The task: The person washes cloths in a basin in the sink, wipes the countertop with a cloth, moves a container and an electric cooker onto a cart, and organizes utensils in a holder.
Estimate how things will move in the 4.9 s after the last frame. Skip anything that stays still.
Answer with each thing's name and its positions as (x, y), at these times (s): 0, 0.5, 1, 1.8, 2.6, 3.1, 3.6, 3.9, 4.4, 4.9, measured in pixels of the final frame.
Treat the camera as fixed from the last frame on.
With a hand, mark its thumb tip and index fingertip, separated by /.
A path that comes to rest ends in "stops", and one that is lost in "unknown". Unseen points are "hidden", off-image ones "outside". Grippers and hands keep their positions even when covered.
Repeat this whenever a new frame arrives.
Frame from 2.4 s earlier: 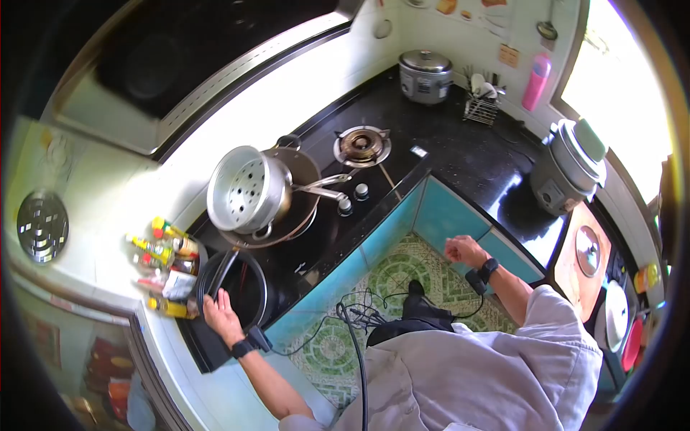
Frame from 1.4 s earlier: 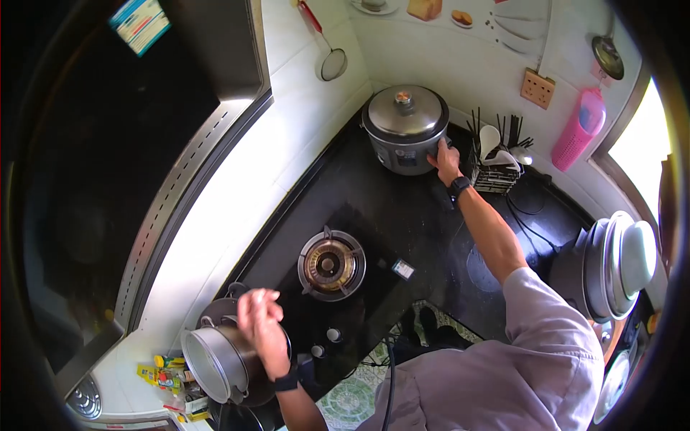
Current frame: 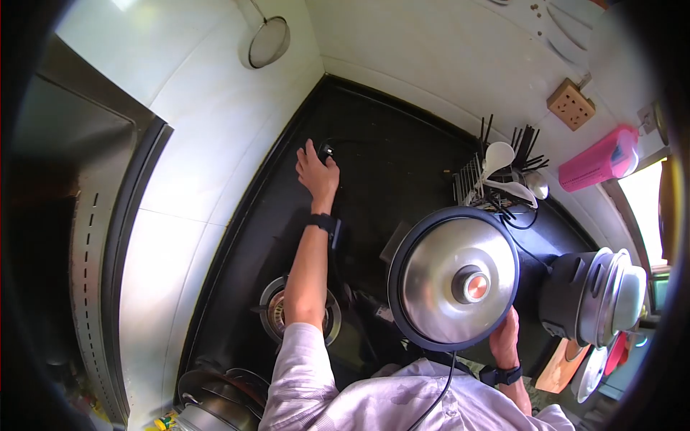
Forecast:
silver electric rice cooker with steel lid: (453, 280) (455, 280) (462, 292) outside outside outside outside outside outside outside
left hand: (328, 158)/(306, 144) (347, 177)/(344, 170) (393, 238)/(383, 231) outside outside unknown
right hand: (511, 301)/(498, 295) (513, 302)/(499, 297) (509, 301)/(496, 298) (506, 367)/(494, 346) outside outside outside outside outside outside

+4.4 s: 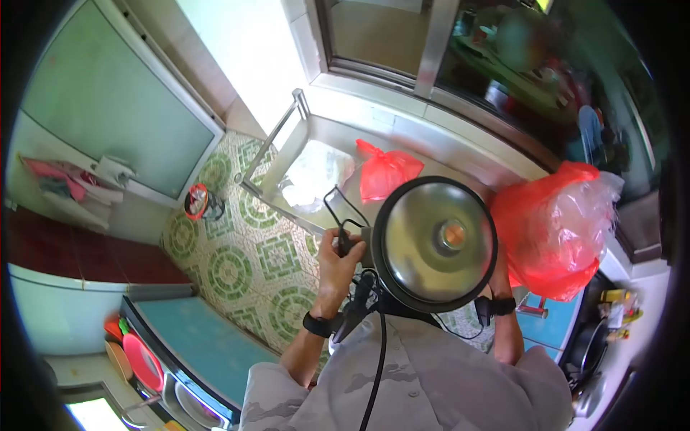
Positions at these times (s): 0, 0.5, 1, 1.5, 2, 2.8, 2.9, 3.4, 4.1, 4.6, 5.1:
silver electric rice cooker with steel lid: (431, 245) (437, 216) (442, 216) (435, 203) (435, 203) (435, 203) (435, 203) hidden hidden hidden hidden
left hand: (361, 245)/(349, 236) (372, 214)/(360, 206) (346, 167)/(342, 158) (320, 157)/(300, 143) (424, 216)/(424, 192) (533, 379)/(531, 375) (536, 390)/(534, 386) (575, 422)/(574, 421) (557, 430)/(556, 428) (538, 429)/(536, 428) outside
right hand: (484, 234)/(478, 230) (491, 215)/(484, 208) (512, 236)/(496, 225) (497, 306)/(481, 307) (492, 396)/(481, 390) outside outside outside outside outside outside

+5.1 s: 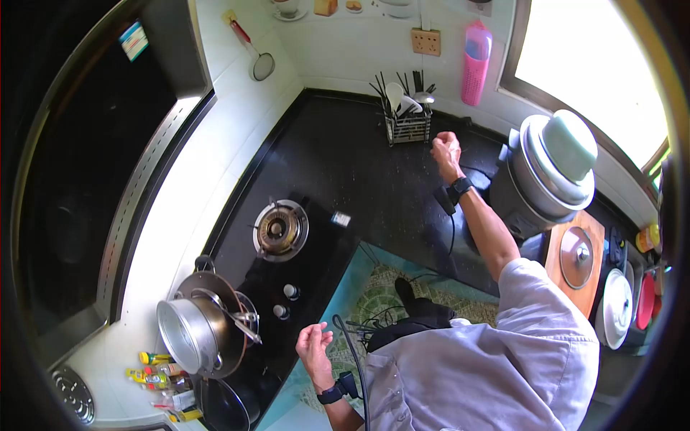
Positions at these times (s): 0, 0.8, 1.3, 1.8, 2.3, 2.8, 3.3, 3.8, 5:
small bunch of black chopsticks: hidden hidden hidden hidden (394, 95) (393, 94) (393, 93) (381, 86) (375, 92)
left hand: (316, 327)/(319, 327) (357, 136)/(357, 136) (382, 126)/(382, 120) (384, 121)/(387, 118) (385, 123)/(386, 112) (395, 122)/(396, 119) (390, 124)/(399, 115) stops
right hand: (437, 138)/(438, 138) (411, 91)/(415, 92) (406, 91)/(406, 93) (409, 93)/(409, 95) (404, 87)/(405, 88) (404, 107)/(395, 92) (404, 101)/(397, 100) (396, 77)/(390, 75) (370, 80)/(373, 79)

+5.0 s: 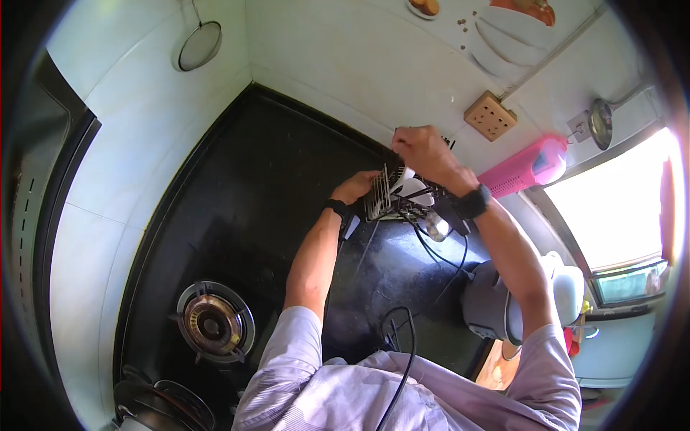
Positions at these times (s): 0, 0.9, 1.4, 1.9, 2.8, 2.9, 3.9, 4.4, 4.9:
wire utensil holder with chopsticks and spoons: (399, 194) (410, 198) (416, 201) (400, 224) (366, 332) (359, 333) outside outside hidden
left hand: (379, 186)/(392, 181) (381, 178)/(379, 166) (401, 188)/(391, 170) (379, 219)/(376, 210) (330, 347)/(329, 330) (323, 350)/(319, 331) outside outside unknown
right hand: (396, 148)/(399, 145) (485, 184)/(480, 187) (448, 239)/(442, 240) (450, 300)/(445, 301) (421, 323)/(416, 324) (418, 328)/(412, 328) (374, 412)/(373, 408) outside outside

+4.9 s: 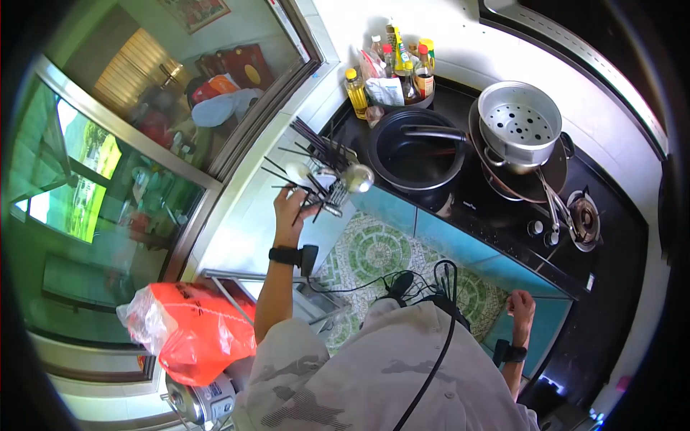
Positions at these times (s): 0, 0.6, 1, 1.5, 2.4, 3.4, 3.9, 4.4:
wire utensil holder with chopsticks and spoons: (327, 178) (339, 126) (341, 122) (340, 127) hidden hidden hidden hidden
left hand: (302, 191)/(303, 182) (323, 131)/(321, 132) (318, 138)/(321, 131) (370, 203)/(371, 202) (546, 316)/(543, 314) (604, 358)/(604, 357) unknown
right hand: (516, 293)/(512, 296) (501, 282)/(497, 285) (495, 278)/(491, 282) (499, 310)/(496, 310) (491, 426)/(491, 426) outside unknown

